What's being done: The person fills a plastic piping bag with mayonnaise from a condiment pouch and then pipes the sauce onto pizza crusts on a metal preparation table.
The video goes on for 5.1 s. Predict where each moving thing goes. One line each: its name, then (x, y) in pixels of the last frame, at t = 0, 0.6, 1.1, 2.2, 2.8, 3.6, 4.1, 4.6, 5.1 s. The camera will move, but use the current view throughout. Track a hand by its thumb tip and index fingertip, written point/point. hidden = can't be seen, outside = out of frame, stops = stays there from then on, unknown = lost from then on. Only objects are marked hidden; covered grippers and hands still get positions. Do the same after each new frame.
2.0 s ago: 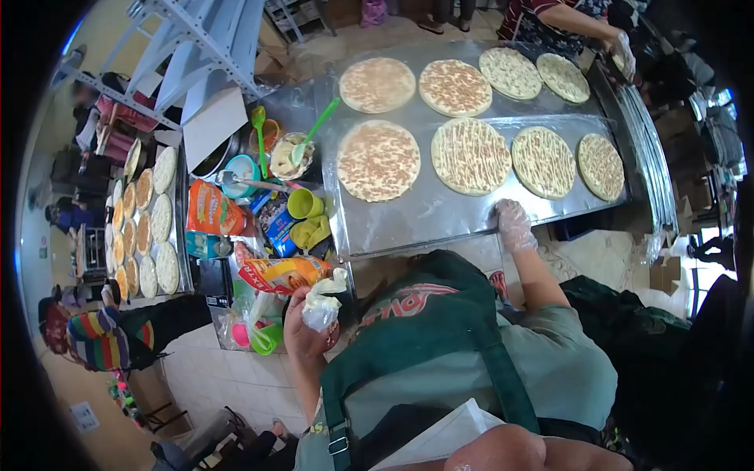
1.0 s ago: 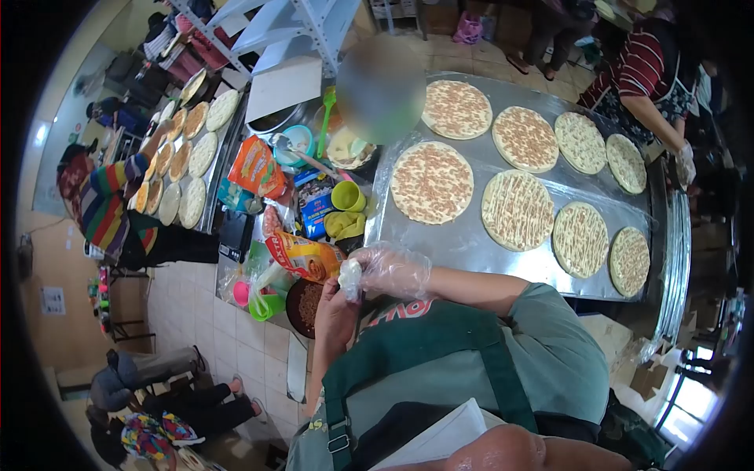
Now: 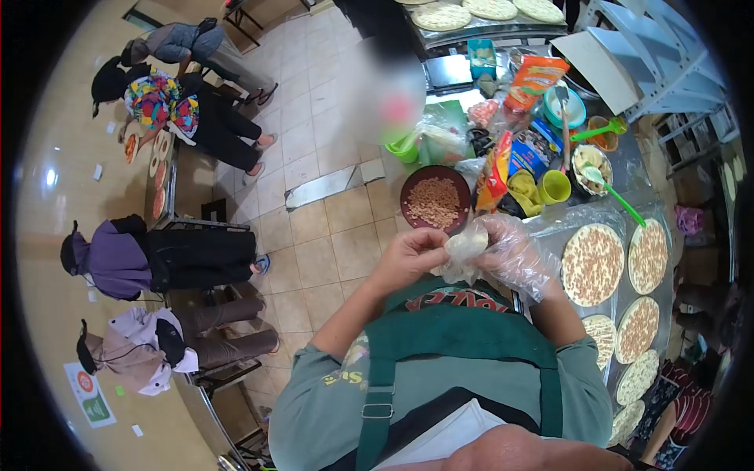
clear plastic piping bag: (465, 248) (358, 133) (391, 84) (410, 136) (411, 120) stops
yellow and red mayonnaise pouch: (494, 174) (494, 174) (494, 174) (494, 174) (494, 174) (494, 174) (494, 174) (517, 132) (398, 54)
left hand: (447, 254)/(451, 247) (297, 146)/(304, 144) (336, 82)/(341, 80) (381, 118)/(388, 116) (380, 100)/(384, 98) (382, 104)/(390, 109) (386, 114)/(393, 112) (372, 102)/(375, 89) (361, 76)/(401, 81)
right hand: (470, 255)/(467, 241) (354, 100)/(352, 98) (396, 57)/(400, 59) (411, 109)/(421, 110) (419, 96)/(427, 94) (422, 91)/(440, 91) (468, 189)/(471, 194) (514, 148)/(525, 165) (422, 56)/(434, 70)

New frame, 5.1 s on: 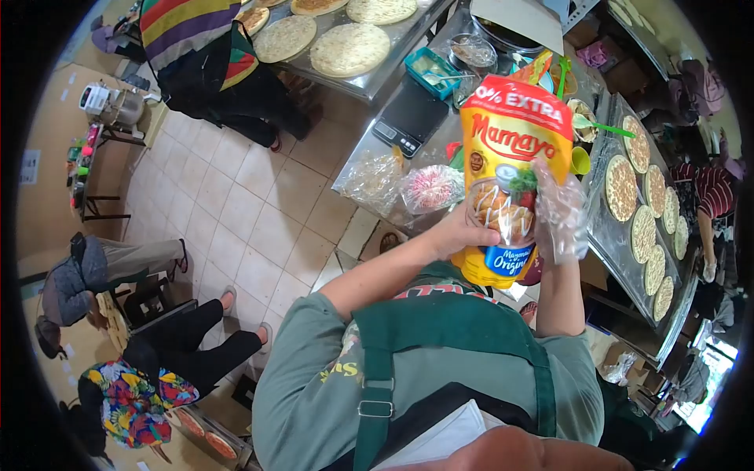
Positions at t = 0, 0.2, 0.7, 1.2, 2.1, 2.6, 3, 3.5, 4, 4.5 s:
yellow and red mayonnaise pouch: (511, 177) (478, 212) (453, 229) (447, 229) (448, 229) (444, 230) (449, 218) (491, 189) (486, 97) (478, 105)
left hand: (499, 240)/(513, 203) (483, 242)/(497, 240) (458, 239)/(473, 250) (453, 233)/(468, 244) (455, 236)/(464, 238) (453, 244)/(459, 240) (446, 257)/(458, 244) (438, 208)/(444, 186) (386, 207)/(386, 200) (401, 201)/(408, 203)
right hand: (538, 166)/(537, 167) (496, 170)/(490, 165) (438, 186)/(452, 169) (424, 191)/(430, 164) (437, 190)/(440, 175) (443, 200)/(437, 185) (460, 186)/(473, 171) (536, 182)/(543, 168) (499, 90)/(493, 94) (490, 105)/(492, 112)

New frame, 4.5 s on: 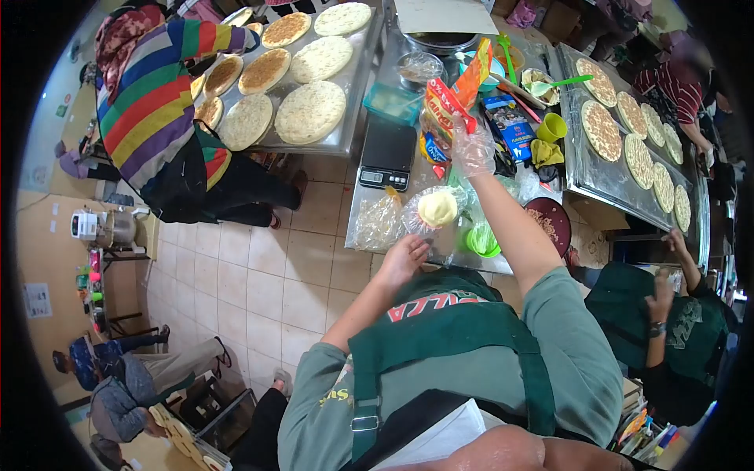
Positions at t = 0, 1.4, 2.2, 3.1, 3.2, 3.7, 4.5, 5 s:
clear plastic piping bag: (434, 211) (434, 204) (435, 197) (618, 263) (634, 277) (645, 291) (660, 225) (670, 173)
left hand: (411, 236)/(418, 235) (407, 208)/(411, 203) (420, 204)/(409, 178) (611, 246)/(618, 273) (632, 262)/(638, 285) (646, 286)/(647, 299) (653, 247)/(651, 253) (669, 194)/(668, 200)
right hand: (455, 117)/(459, 121) (466, 180)/(460, 179) (425, 192)/(428, 188) (634, 263)/(635, 261) (643, 276)/(642, 275) (643, 306)/(645, 303) (669, 217)/(661, 208) (675, 161)/(667, 154)

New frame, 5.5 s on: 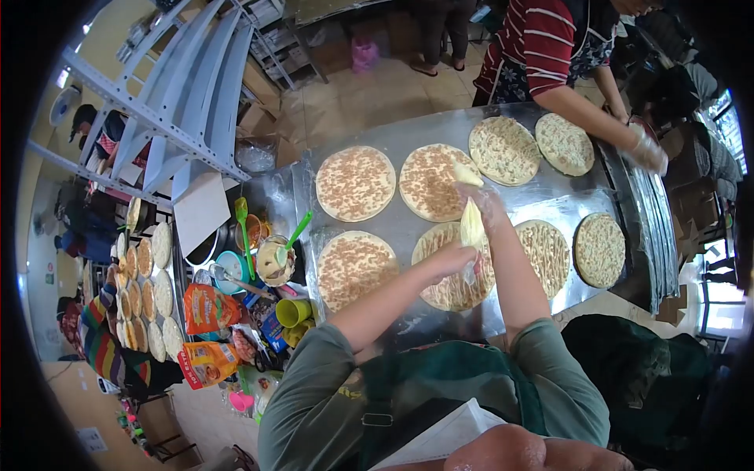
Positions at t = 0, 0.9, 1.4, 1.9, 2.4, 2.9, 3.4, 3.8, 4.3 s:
clear plastic piping bag: (471, 221) (437, 197) (428, 197) (447, 210) (463, 224) (452, 231) (439, 245) (445, 249) (444, 259)
left hand: (476, 257)/(479, 266) (456, 229)/(461, 237) (449, 236)/(454, 244) (450, 246)/(454, 253) (455, 253)/(457, 262) (453, 262)/(452, 275) (441, 283)/(439, 293) (443, 288)/(442, 297) (441, 295)/(441, 303)
right hand: (457, 187)/(459, 188) (430, 170)/(442, 167) (428, 175)/(446, 176) (443, 184)/(461, 187) (464, 191)/(476, 199) (454, 205)/(466, 209) (445, 220)/(455, 222) (446, 221)/(459, 227) (445, 232)/(462, 240)

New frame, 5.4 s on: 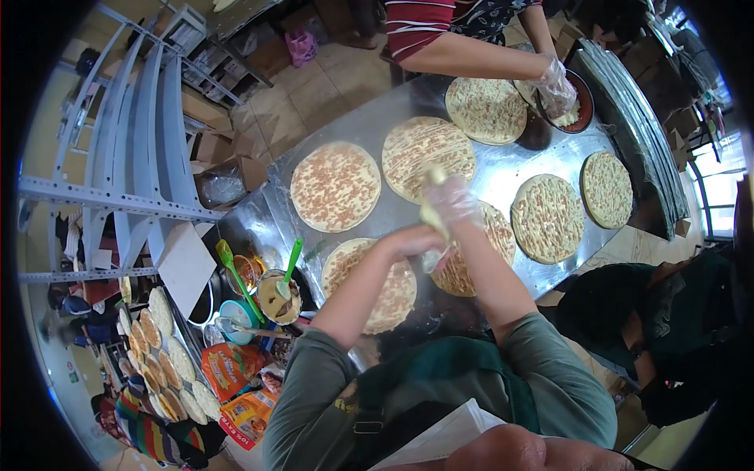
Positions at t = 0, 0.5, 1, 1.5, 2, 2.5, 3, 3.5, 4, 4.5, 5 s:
clear plastic piping bag: (432, 212) (436, 193) (444, 180) (442, 174) (439, 172) (442, 216) (381, 352) outside outside outside (313, 441)
left hand: (445, 247)/(446, 258) (447, 231)/(451, 242) (454, 214)/(458, 223) (448, 204)/(453, 213) (447, 197)/(454, 204) (443, 243)/(445, 249) (400, 385)/(406, 386) outside outside outside (323, 465)/(326, 459)
right hand: (430, 176)/(445, 191) (425, 159)/(442, 168) (430, 152)/(442, 148) (427, 143)/(428, 129) (437, 143)/(440, 126) (474, 193)/(444, 214) (416, 355)/(400, 368) (355, 410)/(345, 409) (373, 425)/(367, 423) (353, 441)/(352, 441) (313, 238)/(313, 236)

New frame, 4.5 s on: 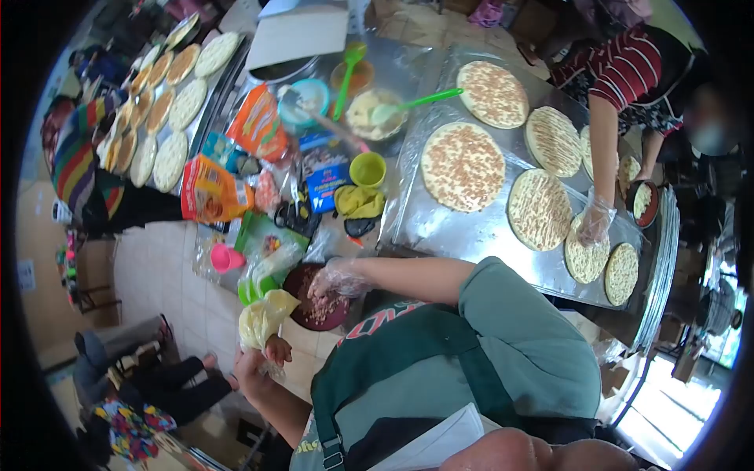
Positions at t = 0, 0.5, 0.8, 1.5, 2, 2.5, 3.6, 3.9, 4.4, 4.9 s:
clear plastic piping bag: (264, 320) (353, 224) (396, 194) (399, 181) (394, 181) (391, 183) (370, 216) (361, 233) (346, 258) (344, 264)
left hand: (261, 357)/(270, 348) (341, 262)/(349, 258) (390, 227)/(394, 231) (395, 210)/(398, 214) (389, 208)/(395, 213) (387, 212)/(392, 215) (364, 250)/(370, 252) (358, 267)/(363, 267) (345, 290)/(349, 292) (340, 296)/(345, 295)
right hand: (317, 293)/(312, 294) (497, 94)/(492, 95) (487, 78)/(486, 75) (509, 79)/(509, 77) (514, 100)/(517, 99) (508, 104)/(509, 102) (490, 137)/(487, 134) (482, 156)/(480, 153) (473, 172)/(472, 167) (464, 183)/(464, 181)

